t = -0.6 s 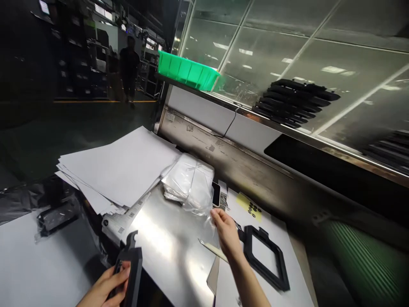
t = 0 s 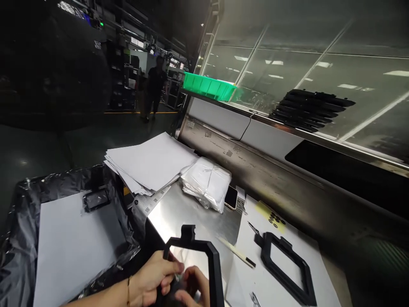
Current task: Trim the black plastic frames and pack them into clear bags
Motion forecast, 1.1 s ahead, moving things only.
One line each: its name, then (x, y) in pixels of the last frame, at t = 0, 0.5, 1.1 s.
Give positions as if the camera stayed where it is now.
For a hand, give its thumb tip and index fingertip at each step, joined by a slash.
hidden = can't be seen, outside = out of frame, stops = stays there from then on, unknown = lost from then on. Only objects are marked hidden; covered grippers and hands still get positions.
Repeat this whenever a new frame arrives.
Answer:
black plastic frame: (192, 275) (148, 285) outside
clear plastic bag: (185, 277) (173, 283) (98, 245)
left hand: (183, 261)/(179, 269) (141, 261)/(133, 267) (62, 248)/(78, 235)

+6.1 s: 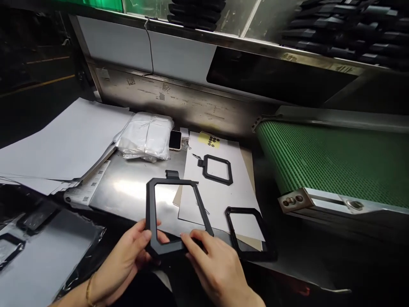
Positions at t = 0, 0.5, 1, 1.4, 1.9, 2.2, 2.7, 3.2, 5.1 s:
black plastic frame: (178, 217) (171, 208) (162, 205) (157, 208) (157, 215) (157, 212) (153, 210) (123, 244) (135, 203)
left hand: (151, 223)/(159, 221) (158, 276)/(159, 230) (121, 251)/(134, 239) (134, 226)/(144, 223) (100, 256)/(123, 244) (96, 249)/(105, 235) (103, 236)/(115, 225) (115, 207)/(128, 202) (118, 250)/(135, 226)
right hand: (193, 247)/(182, 234) (177, 242)/(170, 225) (168, 238)/(163, 222) (161, 242)/(156, 228) (159, 251)/(154, 233) (158, 251)/(152, 236) (161, 237)/(151, 231) (140, 271)/(134, 267) unknown

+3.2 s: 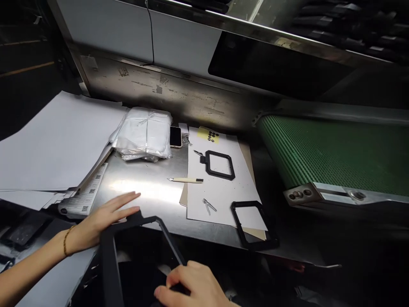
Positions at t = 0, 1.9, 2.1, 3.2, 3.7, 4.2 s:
black plastic frame: (144, 264) (151, 215) (151, 215) (155, 218) (156, 221) (156, 217)
left hand: (125, 220)/(140, 213) (143, 278)/(158, 244) (143, 271)/(160, 250) (148, 279)/(163, 251) (147, 282)/(162, 260) (145, 268)/(161, 249)

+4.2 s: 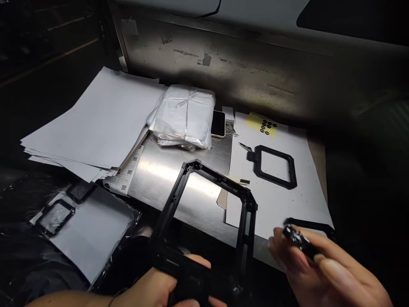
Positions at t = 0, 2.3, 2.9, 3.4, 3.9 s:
black plastic frame: (204, 229) hidden hidden hidden (185, 204)

